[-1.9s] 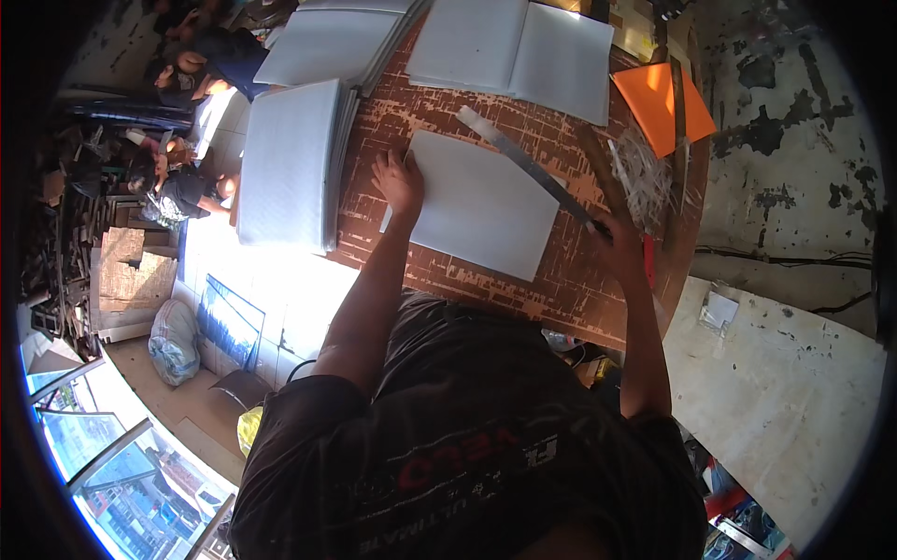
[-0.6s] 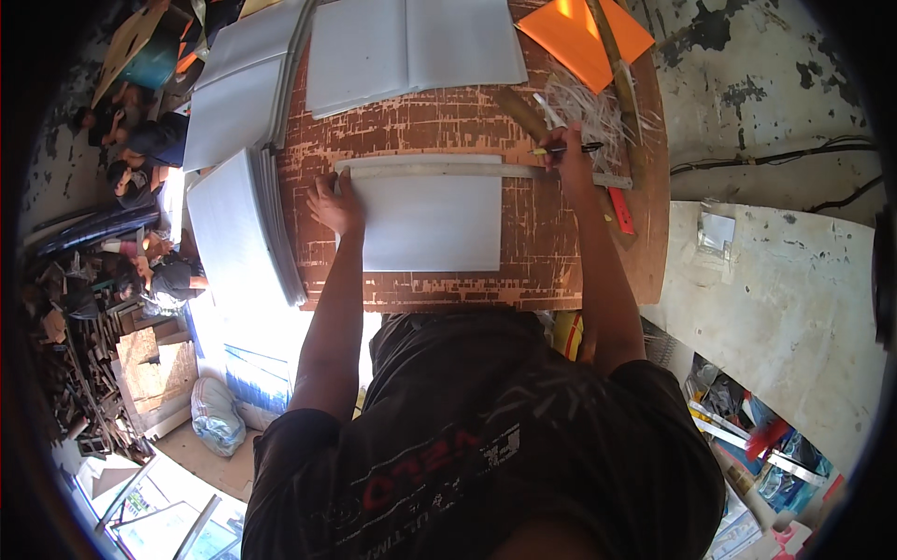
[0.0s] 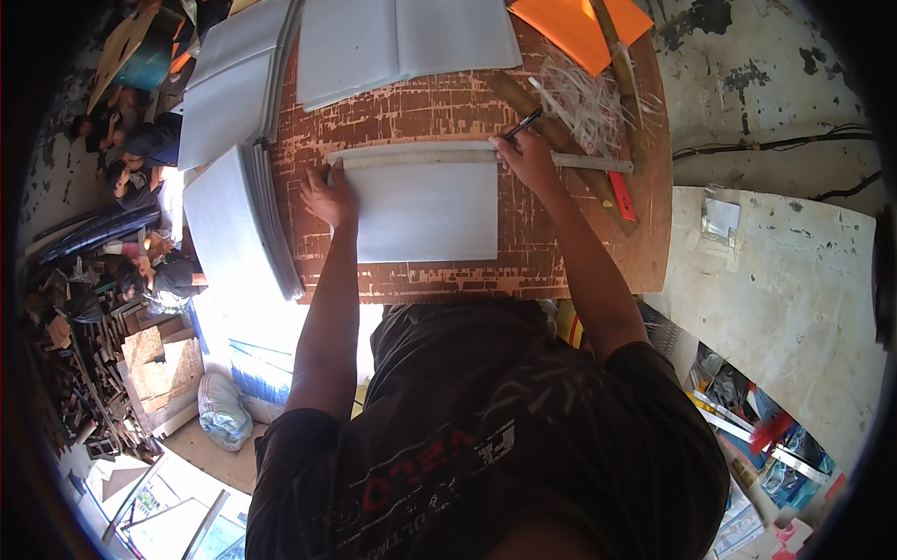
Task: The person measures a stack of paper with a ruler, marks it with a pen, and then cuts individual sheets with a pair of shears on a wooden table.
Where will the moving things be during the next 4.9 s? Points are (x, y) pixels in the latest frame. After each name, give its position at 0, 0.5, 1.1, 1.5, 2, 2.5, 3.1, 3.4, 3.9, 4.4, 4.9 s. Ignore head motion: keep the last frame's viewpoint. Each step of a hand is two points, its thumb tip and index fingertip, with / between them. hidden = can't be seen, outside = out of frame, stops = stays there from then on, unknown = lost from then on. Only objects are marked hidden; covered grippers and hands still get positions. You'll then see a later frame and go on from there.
long steel ruler: (485, 155) (482, 157) (478, 158) (480, 209) (478, 258) (477, 257) (479, 255) (479, 255) (479, 255) (493, 253) (653, 215)
black pen: (523, 125) (516, 124) (515, 182) (525, 232) (521, 275) (517, 279) (527, 227) (523, 227) (523, 225) (524, 279) (627, 177)
left hand: (339, 159)/(326, 165) (339, 160)/(326, 166) (327, 175)/(321, 178) (330, 247)/(325, 246) (344, 245)/(330, 254) (342, 246)/(329, 250) (341, 246)/(330, 251) (342, 246)/(331, 250) (342, 247)/(331, 252) (328, 244)/(325, 248) (317, 243)/(315, 249)
right hand: (493, 137)/(498, 142) (492, 137)/(498, 142) (506, 158)/(507, 143) (513, 205)/(510, 185) (511, 252)/(508, 232) (507, 249)/(507, 232) (497, 233)/(502, 232) (496, 232)/(501, 233) (497, 232)/(501, 233) (505, 257)/(505, 236) (615, 157)/(626, 148)

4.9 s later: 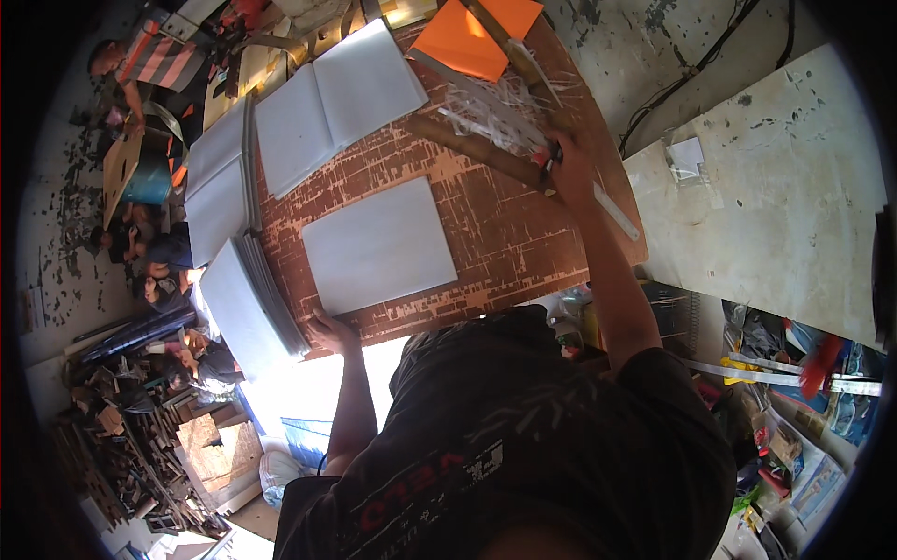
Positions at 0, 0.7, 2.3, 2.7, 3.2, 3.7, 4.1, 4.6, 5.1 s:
long steel ruler: (584, 182) (519, 116) (581, 150) stops
black pen: (551, 158) (555, 138) (558, 153) stops
red utility knife: (558, 174) (558, 174) (468, 274) (463, 284) (472, 283) stops
wide brown straightedge: (491, 155) (491, 155) (440, 226) (440, 230) stops
left hand: (315, 305)/(318, 312) (315, 302)/(317, 312) (431, 219)/(420, 185) (435, 222)/(428, 189) stops
right hand: (541, 145)/(548, 132) (557, 128)/(549, 107) (465, 278)/(473, 280) (462, 287)/(469, 288) (464, 284)/(476, 292) stops

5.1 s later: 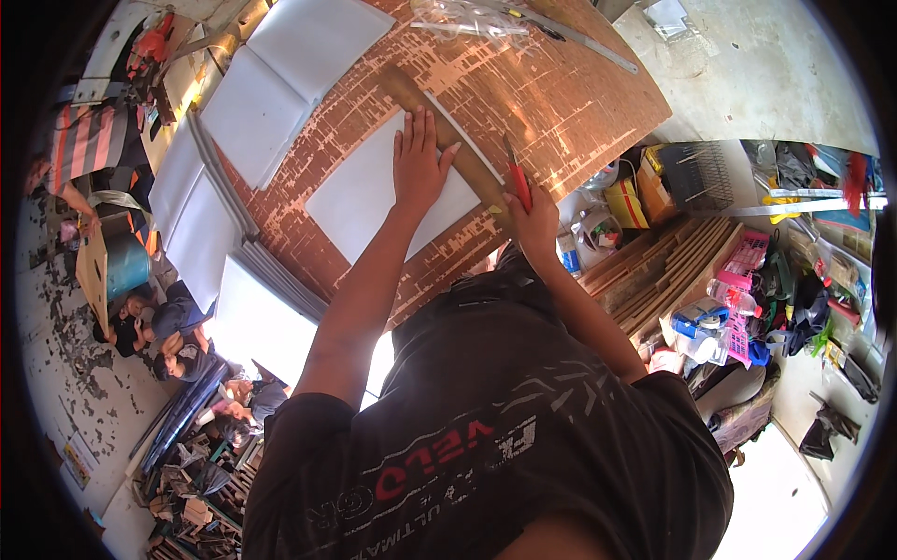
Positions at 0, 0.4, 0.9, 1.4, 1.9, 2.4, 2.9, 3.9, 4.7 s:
red utility knife: (520, 183) (520, 183) (518, 183) (517, 183) (546, 169) (474, 99) (449, 104) hidden (503, 179)
right hand: (507, 192)/(524, 195) (508, 191)/(523, 195) (507, 193)/(522, 193) (507, 192)/(519, 191) (532, 181)/(542, 178) (460, 102)/(472, 100) (448, 103)/(462, 105) (449, 118)/(459, 116) (505, 187)/(514, 184)

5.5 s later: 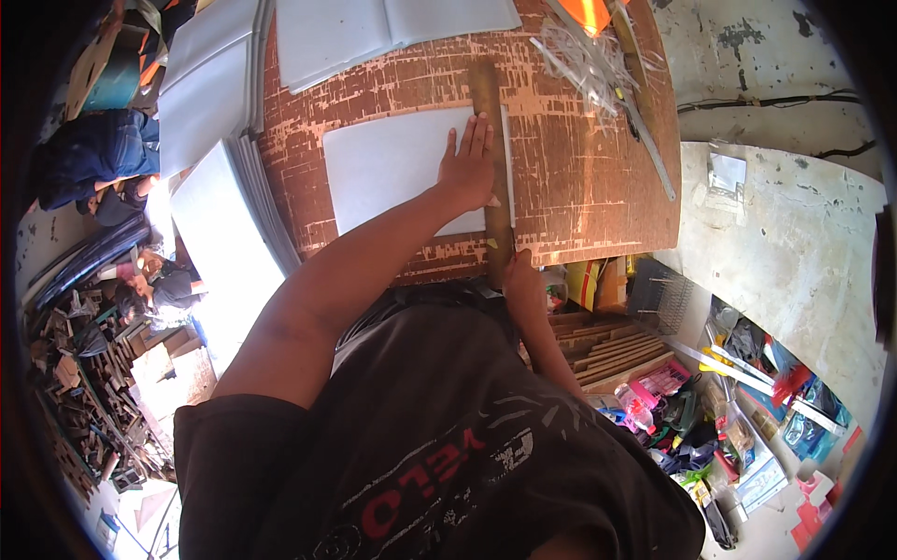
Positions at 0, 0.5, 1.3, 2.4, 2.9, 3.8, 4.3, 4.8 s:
red utility knife: (514, 245) (531, 200) (508, 118) (514, 237) (517, 253) hidden hidden (513, 235)
right hand: (511, 255)/(519, 260) (525, 211)/(531, 213) (492, 128)/(508, 132) (511, 245)/(517, 250) (514, 259)/(523, 263) (487, 127)/(503, 130) (503, 150)/(509, 154) (510, 241)/(517, 245)

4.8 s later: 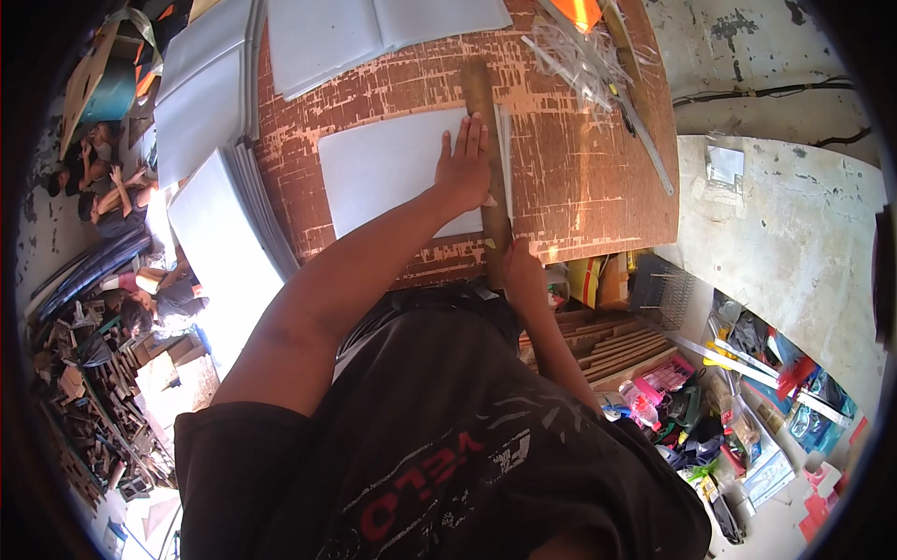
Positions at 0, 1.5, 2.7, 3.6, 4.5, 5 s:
red utility knife: (512, 235) (648, 190) (514, 229) (603, 193) stops
wide brown straightedge: hidden hidden (492, 163) (557, 130) stops
translucent white sheet bundle: (408, 174) (408, 174) (408, 174) (417, 185) (418, 202) (418, 212)
bunch of thin translucent strips: (507, 168) (588, 177) hidden hidden hidden hidden
right hand: (509, 241)/(516, 245) (619, 181)/(620, 198) (482, 243)/(520, 223) (579, 208)/(603, 192) stops

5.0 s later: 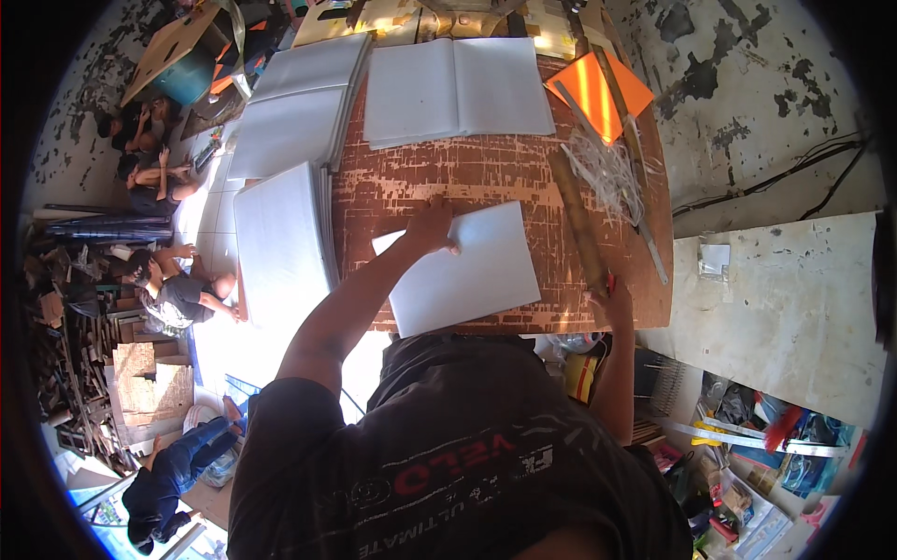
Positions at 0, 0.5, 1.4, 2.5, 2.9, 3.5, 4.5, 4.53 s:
red utility knife: (611, 281) (613, 283) (615, 284) (629, 262) (623, 250) stops
wide brown straightedge: (580, 225) (583, 225) (586, 224) (590, 213) stops
translucent white sheet bundle: (460, 269) (452, 264) (291, 126) stops
translucent white sheet bundle: (278, 242) (278, 242) (278, 242) (283, 250) (283, 245) (518, 162) (490, 239) (489, 238)
left hand: (454, 250)/(447, 201) (458, 232)/(452, 220) (274, 136)/(275, 139) (321, 193)/(286, 192) (293, 194)/(287, 196) (397, 138)/(407, 118) (449, 191)/(451, 173) (448, 197)/(450, 177)
right hand: (586, 291)/(609, 279) (587, 292)/(610, 277) (589, 293)/(613, 279) (607, 260)/(628, 259) (614, 246)/(628, 249) stops

